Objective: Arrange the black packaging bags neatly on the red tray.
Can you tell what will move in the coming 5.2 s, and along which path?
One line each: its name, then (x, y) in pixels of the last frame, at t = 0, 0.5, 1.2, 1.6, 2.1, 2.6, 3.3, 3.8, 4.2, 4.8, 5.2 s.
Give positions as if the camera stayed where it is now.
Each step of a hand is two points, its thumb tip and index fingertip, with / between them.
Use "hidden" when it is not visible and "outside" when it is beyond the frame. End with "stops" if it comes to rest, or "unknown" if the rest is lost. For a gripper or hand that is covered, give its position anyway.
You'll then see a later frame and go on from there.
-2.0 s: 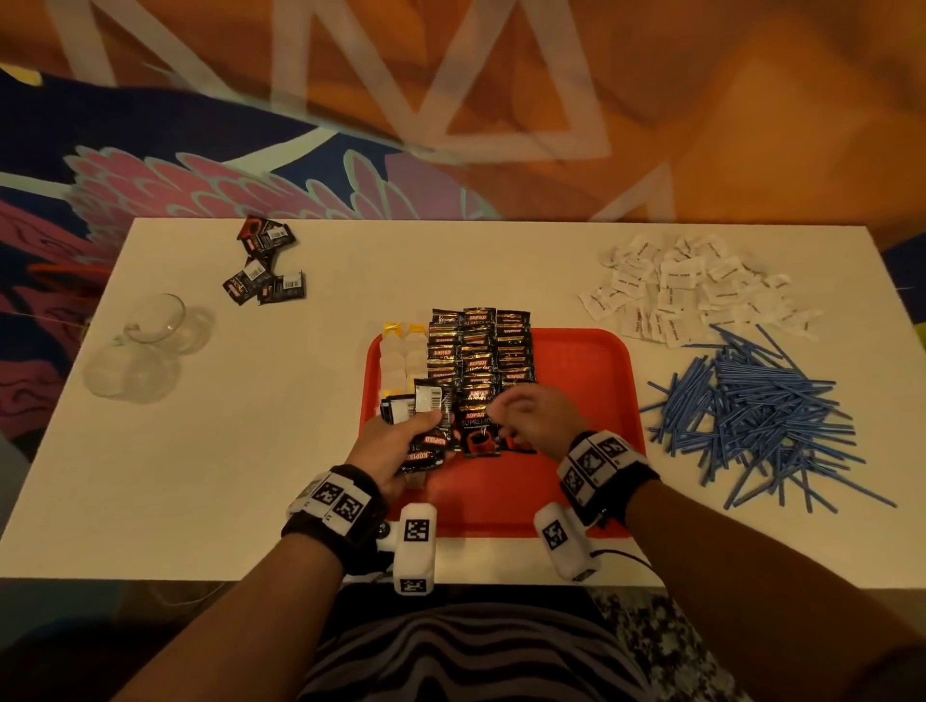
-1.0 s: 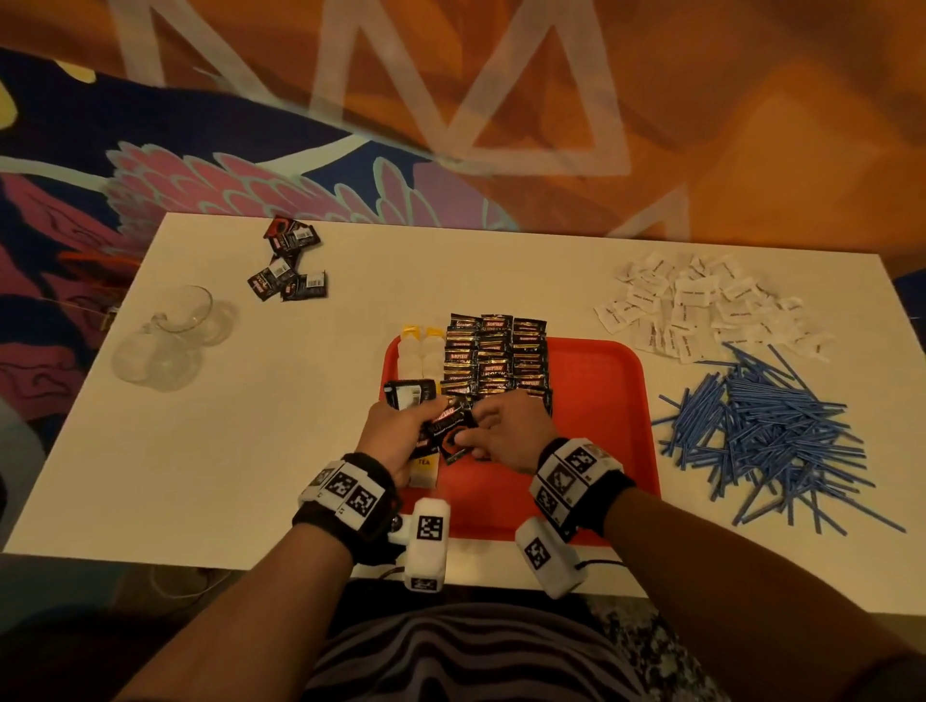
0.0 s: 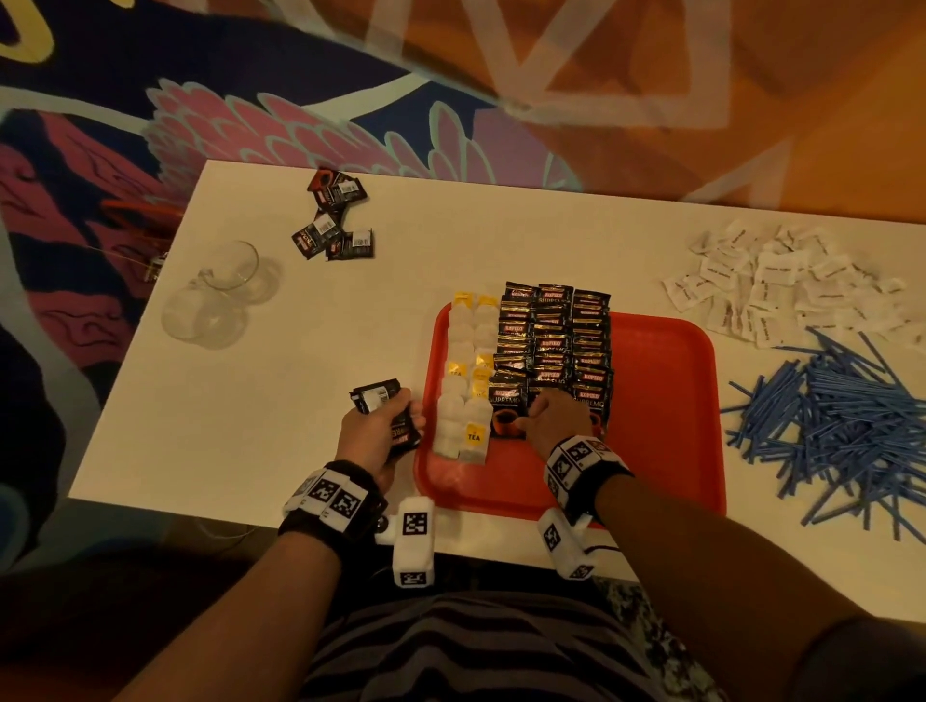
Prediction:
first bunch of black coffee sachets: (386, 410) (431, 407) (495, 403) (484, 364) (495, 370) (465, 400) (425, 420) (439, 421) (483, 406) (495, 367) (484, 365)
black coffee sachet: hidden hidden (553, 365) (536, 388) (520, 405) (543, 414) (541, 422) (542, 424) stops
black coffee sachet: hidden hidden hidden hidden hidden hidden hidden hidden (507, 396) (554, 401) (540, 425)
left hand: (410, 395)/(413, 399) (438, 394)/(456, 389) (505, 342)/(526, 388) (522, 375)/(517, 362) (532, 376)/(530, 369) (494, 380)/(494, 392) (448, 403)/(453, 414) (454, 397)/(469, 405) (509, 394)/(503, 393) (532, 373)/(524, 363) (523, 370)/(521, 368)
right hand: (518, 419)/(531, 416) (549, 406)/(559, 408) (554, 372)/(564, 363) (580, 388)/(565, 363) (540, 420)/(541, 408) (562, 425)/(563, 421) (554, 433)/(568, 425) (558, 433)/(574, 423) (540, 396)/(552, 406) (555, 395)/(567, 386) (557, 426)/(564, 417)

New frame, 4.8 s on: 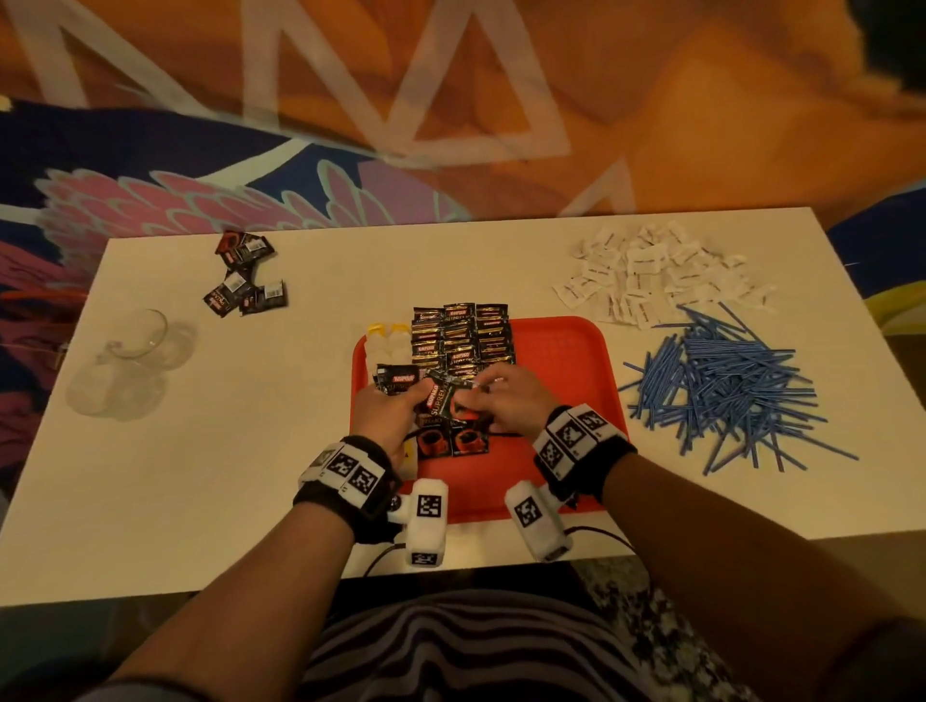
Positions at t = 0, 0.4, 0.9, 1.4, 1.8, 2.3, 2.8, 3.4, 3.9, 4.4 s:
first bunch of black coffee sachets: (399, 382) (390, 382) (428, 399) (443, 416) (451, 430) (445, 421) (417, 397) (382, 385) (382, 392) (374, 414)
black coffee sachet: (451, 401) (443, 424) (471, 422) (522, 415) (512, 414) (512, 416) (496, 410) stops
black coffee sachet: hidden hidden hidden hidden hidden hidden (448, 418) (409, 376) (419, 413) (414, 450)
left hand: (433, 382)/(426, 375) (426, 380)/(424, 379) (463, 402)/(456, 403) (452, 419)/(456, 415) (457, 436)/(460, 426) (456, 421)/(455, 426) (453, 392)/(449, 386) (416, 375)/(411, 375) (410, 389)/(408, 383) (402, 406)/(398, 414)
right hand: (455, 397)/(467, 388) (464, 425)/(468, 416) (480, 441)/(484, 429) (522, 437)/(532, 431) (517, 436)/(527, 427) (520, 429)/(532, 423) (458, 407)/(467, 400) (411, 401)/(412, 400) (423, 418)/(437, 420) (424, 454)/(437, 456)

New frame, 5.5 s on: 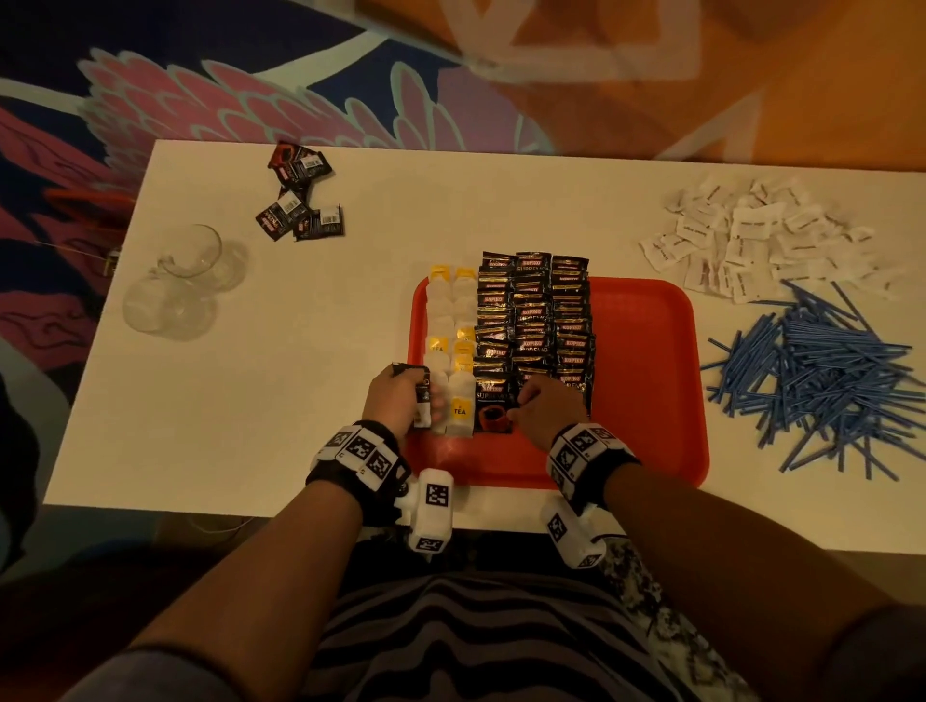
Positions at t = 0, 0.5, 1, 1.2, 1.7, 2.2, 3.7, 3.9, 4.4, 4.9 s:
black coffee sachet: hidden (483, 377) (498, 357) (507, 375) (519, 405) (533, 402) (532, 410) stops
left hand: (425, 374)/(433, 379) (484, 358)/(477, 351) (490, 343)/(490, 345) (496, 353)/(497, 350) (494, 372)/(499, 376) (478, 438)/(500, 399) (516, 454)/(536, 405) (518, 450)/(537, 402) (420, 339)/(419, 311) (351, 220)/(323, 162)
right hand: (508, 412)/(520, 402) (478, 400)/(487, 391) (491, 385)/(509, 378) (509, 383)/(521, 370) (535, 414)/(542, 402) (539, 417)/(551, 411) (574, 406)/(593, 388) (575, 405)/(597, 385) (530, 389)/(537, 384) (412, 355)/(414, 347)

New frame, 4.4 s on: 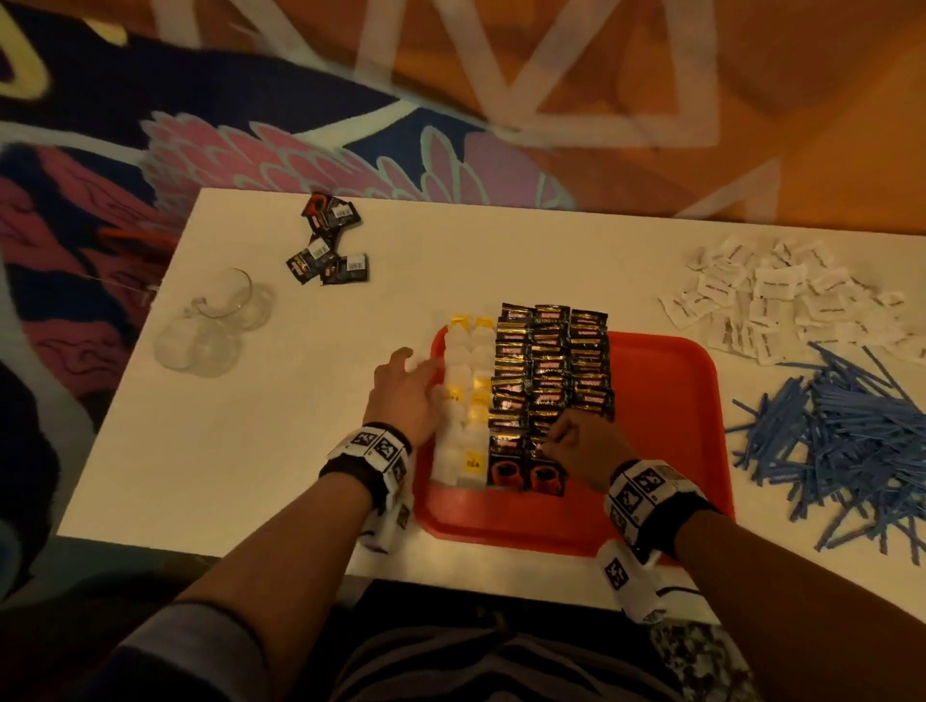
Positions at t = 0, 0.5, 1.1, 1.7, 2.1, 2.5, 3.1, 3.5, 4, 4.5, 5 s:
second bunch of black coffee sachets: (328, 242) (327, 224) (348, 298) (330, 380) (341, 399) (336, 403) (370, 352) (435, 376) (512, 395) (528, 401) (517, 387)
left hand: (435, 387)/(436, 359) (375, 267)/(352, 212) (389, 323)/(381, 282) (334, 419)/(301, 354) (343, 428)/(323, 400) (323, 423)/(323, 415) (403, 388)/(405, 391) (405, 343)/(411, 376) (527, 356)/(556, 365) (540, 368)/(557, 370) (517, 388)/(527, 370)
right hand: (544, 444)/(552, 439) (426, 403)/(429, 395) (379, 380)/(385, 372) (344, 377)/(344, 343) (349, 394)/(341, 377) (377, 387)/(381, 369) (361, 351)/(368, 340) (448, 362)/(467, 328) (510, 392)/(505, 345) (506, 400)/(533, 327) (569, 327)/(564, 309)

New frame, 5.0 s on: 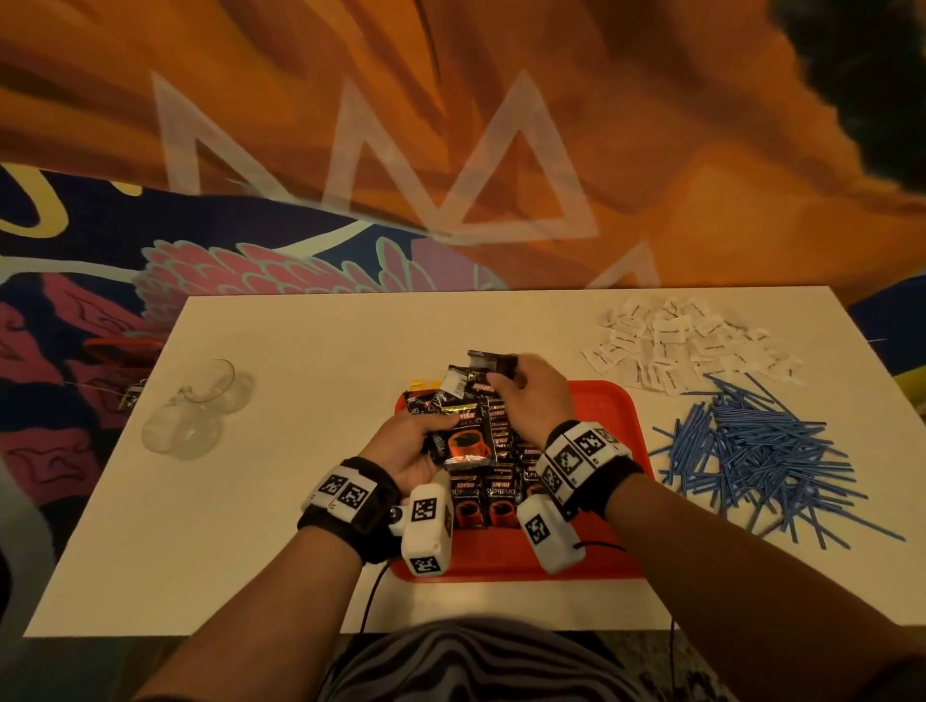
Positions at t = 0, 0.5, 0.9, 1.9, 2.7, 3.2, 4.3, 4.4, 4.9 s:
second bunch of black coffee sachets: (459, 421) (454, 409) (452, 404) (432, 460) (449, 451) (434, 449) (384, 481) (378, 483) (368, 487)
black coffee sachet: (492, 363) (482, 428) (487, 436) (540, 502) stops
black coffee sachet: hidden hidden hidden (447, 482) (469, 479) (471, 463) (467, 521) stops
left hand: (460, 423)/(469, 411) (461, 408)/(461, 400) (480, 413)/(477, 401) (443, 450)/(444, 454) (470, 449)/(463, 444) (431, 438)/(438, 435) (392, 479)/(404, 481) (387, 479)/(396, 481) (378, 483)/(387, 485)
right hand: (495, 372)/(491, 360) (511, 427)/(469, 406) (493, 432)/(501, 427) (550, 503)/(557, 499) (485, 458)/(500, 457) (481, 454)/(484, 450) (476, 532)/(485, 529) (471, 532)/(484, 529) (475, 530)/(490, 524)

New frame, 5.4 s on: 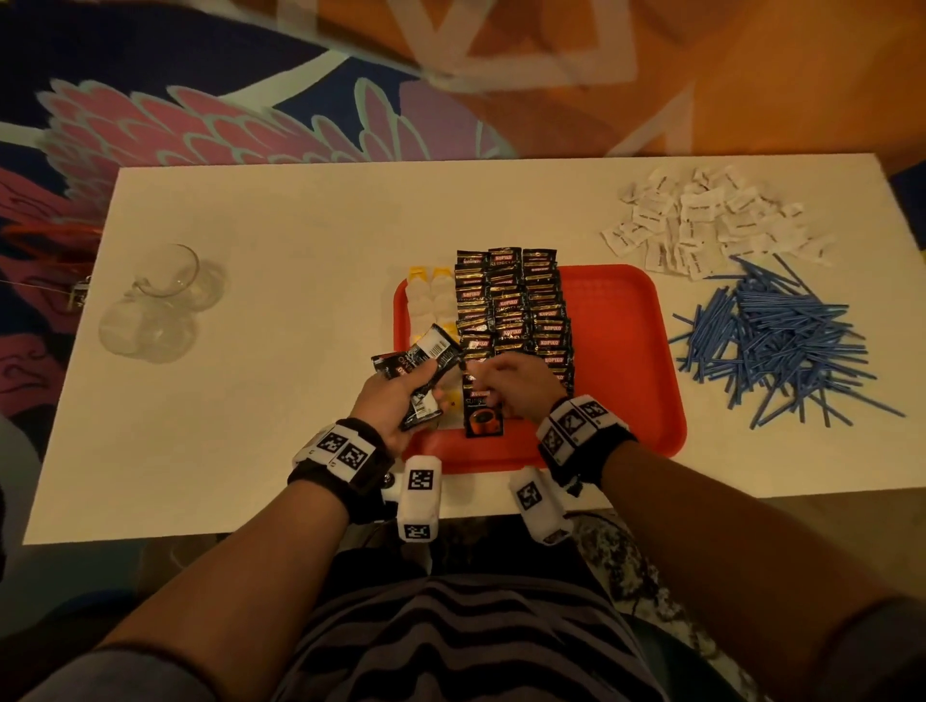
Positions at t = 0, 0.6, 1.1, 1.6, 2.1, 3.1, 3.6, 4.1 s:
second bunch of black coffee sachets: (420, 371) (423, 345) (447, 336) (420, 360) (412, 375) (453, 360) (458, 341) (472, 360)
black coffee sachet: hidden (471, 352) (489, 364) (529, 401) (520, 408) (528, 421) stops
black coffee sachet: hidden hidden hidden hidden hidden (492, 377) (498, 355) (519, 385)
left hand: (435, 364)/(439, 366) (458, 342)/(456, 342) (485, 335)/(480, 330) (449, 355)/(452, 363) (442, 370)/(442, 373) (503, 353)/(487, 365) (502, 339)/(494, 336) (513, 347)/(502, 360)
right hand: (467, 365)/(474, 377) (506, 372)/(485, 364) (493, 373)/(500, 362) (544, 410)/(549, 400) (532, 414)/(542, 408) (490, 387)/(501, 382) (500, 380)/(509, 371) (529, 386)/(534, 375)

